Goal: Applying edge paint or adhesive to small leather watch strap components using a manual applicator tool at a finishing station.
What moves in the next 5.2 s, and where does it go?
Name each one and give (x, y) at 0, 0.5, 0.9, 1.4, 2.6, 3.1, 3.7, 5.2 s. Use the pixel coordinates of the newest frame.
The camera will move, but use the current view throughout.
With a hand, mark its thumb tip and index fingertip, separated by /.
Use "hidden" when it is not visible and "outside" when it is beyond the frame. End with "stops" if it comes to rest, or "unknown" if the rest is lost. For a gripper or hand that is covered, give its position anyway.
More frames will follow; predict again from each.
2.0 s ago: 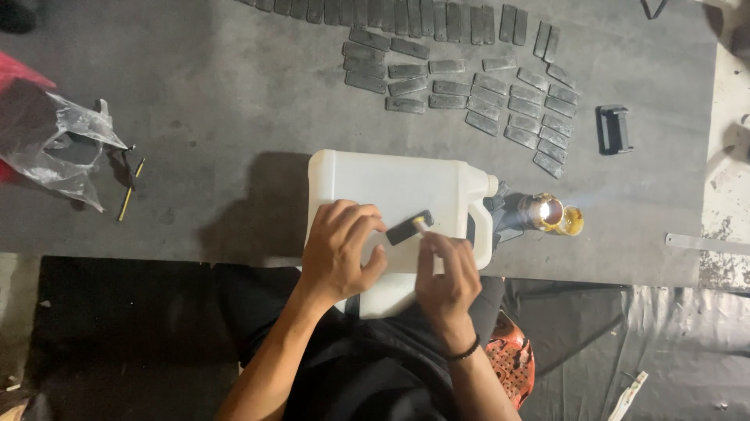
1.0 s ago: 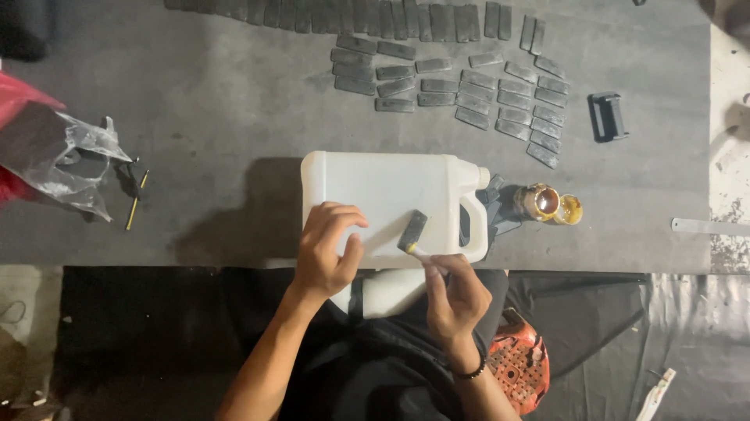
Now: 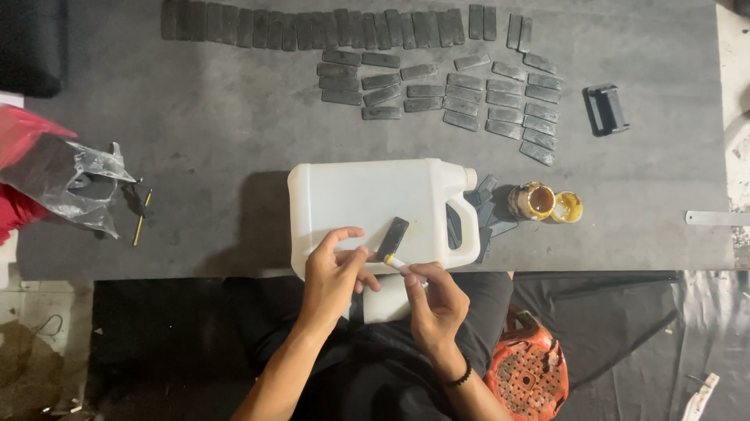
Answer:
white glue applicator with yellow tip: (400, 265) (400, 265) (407, 273) (422, 211) (429, 184) (428, 186) (429, 189) (372, 240)
small black leather strip: (393, 239) (394, 235) (398, 231) (395, 129) (426, 113) (426, 111) (426, 112) (415, 122)
left hand: (363, 249)/(367, 236) (374, 252)/(369, 236) (372, 236)/(367, 222) (367, 127)/(368, 121) (401, 104)/(406, 100) (399, 103)/(407, 102) (400, 102)/(410, 98) (248, 253)/(241, 250)
right hand: (410, 276)/(409, 269) (411, 274)/(410, 270) (420, 284)/(419, 282) (436, 222)/(434, 217) (443, 191)/(436, 191) (442, 193)/(436, 194) (444, 197)/(438, 196) (388, 247)/(386, 240)

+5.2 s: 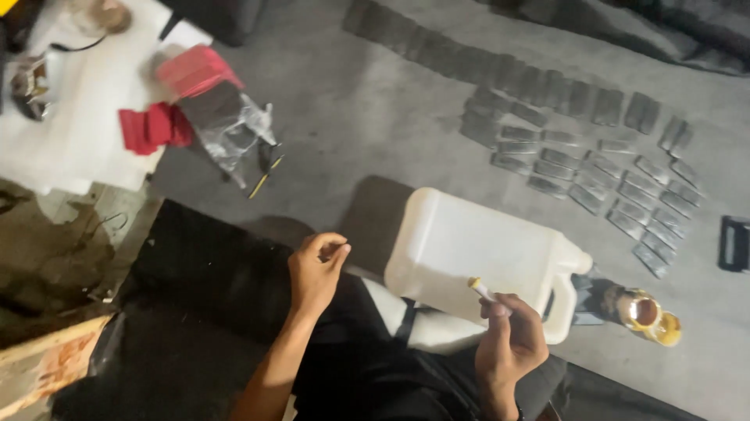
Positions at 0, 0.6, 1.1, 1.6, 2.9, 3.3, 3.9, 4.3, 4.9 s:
white glue applicator with yellow tip: (483, 291) (426, 292) (402, 291) (393, 285) hidden (392, 282) (389, 290) (396, 285) (396, 289)
clear plastic bag of red and black strips: (218, 115) (218, 115) (218, 115) (217, 98) (259, 147) (257, 149) (268, 146) (271, 145) (268, 150)
bunch of black leather strips: hidden hidden hidden hidden (295, 200) (295, 200) (298, 202) (292, 189) (311, 192)
left hand: (346, 247)/(343, 243) (283, 216)/(285, 210) (238, 140)/(231, 129) (232, 132)/(222, 102) (269, 158)/(269, 156) (258, 183)/(261, 169) (318, 199)/(268, 185) (310, 187)/(283, 180) (329, 205)/(314, 188)
right hand: (499, 306)/(497, 298) (439, 305)/(441, 298) (413, 301)/(415, 296) (403, 296)/(405, 291) unknown

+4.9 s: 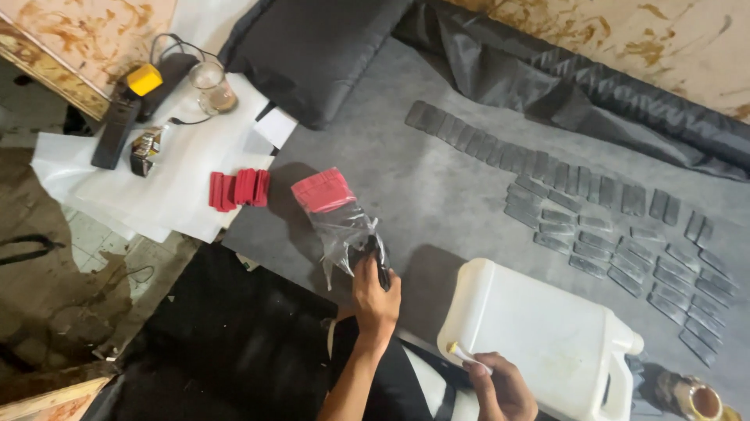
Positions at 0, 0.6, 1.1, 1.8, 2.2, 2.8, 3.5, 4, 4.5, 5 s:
white glue applicator with yellow tip: (464, 355) (471, 356) (466, 359) (475, 364) (479, 363) (517, 378) (592, 419) outside outside (741, 420)
bunch of black leather strips: (374, 257) (390, 251) (387, 263) (405, 239) (395, 247) (397, 236) (394, 242) stops
left hand: (387, 270)/(375, 254) (373, 242)/(368, 229) (388, 273)/(369, 259) (396, 257)/(385, 231) (387, 270)/(380, 263) (410, 259)/(408, 249) (536, 353)/(536, 339) (547, 370)/(557, 348) (547, 364)/(545, 345) (552, 358)/(540, 343)
right hand: (471, 365)/(472, 365) (480, 367)/(478, 367) (479, 369)/(478, 366) (488, 376)/(487, 372) (492, 375)/(491, 370) (532, 392)/(530, 385) outside outside outside outside

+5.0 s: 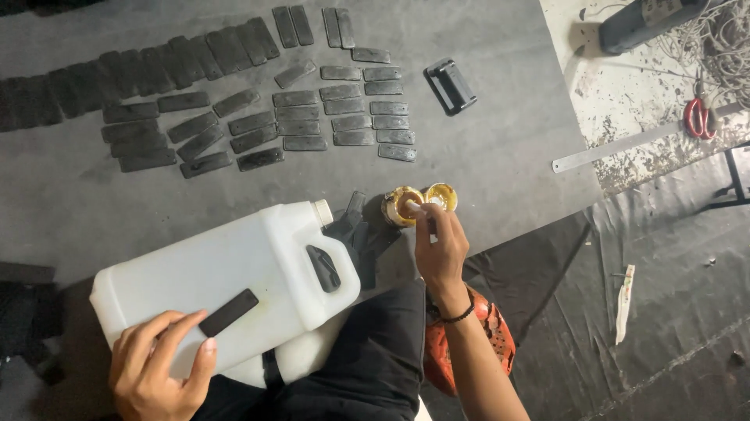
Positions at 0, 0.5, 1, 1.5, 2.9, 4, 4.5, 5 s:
white glue applicator with yellow tip: (420, 210) (445, 209) (424, 237) (486, 221) (472, 234) (250, 319) (234, 330) (247, 320)
small black leather strip: (229, 312) (229, 311) (230, 312) (231, 313) (229, 316) (222, 326) stops
left hand: (206, 334)/(203, 316) (203, 330)/(201, 316) (206, 331)/(203, 315) (208, 333)/(204, 315) (206, 336)/(202, 320) (207, 345)/(194, 338) stops
right hand: (424, 212)/(421, 211) (469, 211)/(459, 211) (436, 231)/(432, 232) (506, 233)/(500, 224) (494, 240)/(483, 233) (274, 317)/(276, 302) (249, 338)/(232, 339) (255, 328)/(250, 322)

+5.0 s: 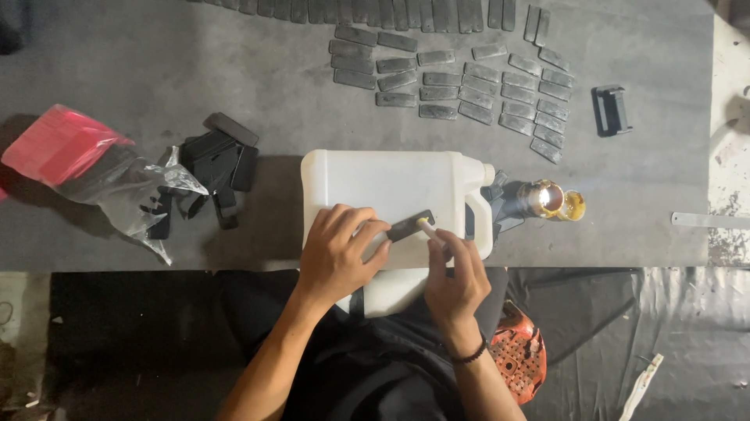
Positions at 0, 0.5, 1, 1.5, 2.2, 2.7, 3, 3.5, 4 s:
white glue applicator with yellow tip: (429, 230) (402, 242) (416, 233) (415, 227) (441, 218) (421, 239) (432, 229) (402, 243) (395, 238)
left hand: (390, 237)/(386, 229) (357, 229)/(379, 218) (353, 226)/(377, 216) stops
right hand: (431, 239)/(433, 232) (413, 248)/(408, 249) (422, 241)/(418, 240) (423, 235)/(417, 232) (449, 223)/(445, 218) (432, 247)/(426, 246) (438, 241)/(432, 243) (413, 244)/(409, 249) (404, 245)/(398, 243)

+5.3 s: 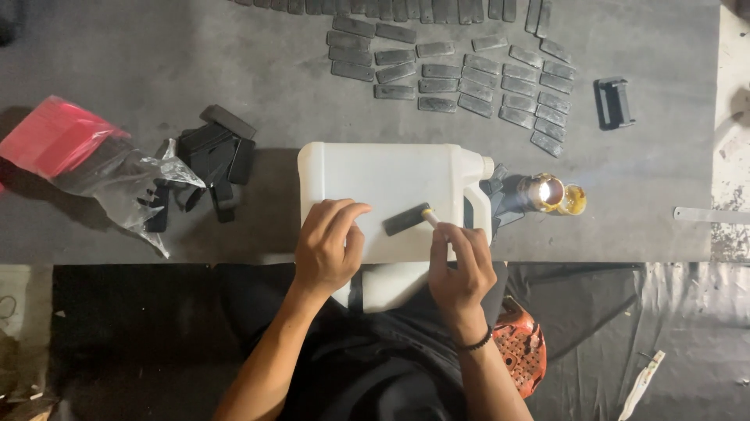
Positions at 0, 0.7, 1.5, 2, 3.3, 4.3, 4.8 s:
white glue applicator with yellow tip: (432, 219) (436, 217) (434, 213) (395, 258) (468, 215) (465, 210) (441, 179)
small black leather strip: (407, 219) (407, 219) (407, 219) (407, 219) (416, 215) (359, 115) (344, 77)
thin metal blade: hidden hidden hidden hidden (378, 224) (319, 116) (294, 73)
left hand: (347, 219)/(371, 207) (347, 220)/(370, 207) (345, 221)/(369, 207) (347, 223)/(371, 211) (386, 236)/(387, 222) (329, 120)/(322, 106) (318, 82)/(317, 72)
right hand: (445, 226)/(439, 223) (446, 223)/(442, 220) (444, 219)/(439, 216) (403, 265)/(403, 260) (487, 222)/(477, 211) (484, 218)/(478, 209) (454, 183)/(446, 179)

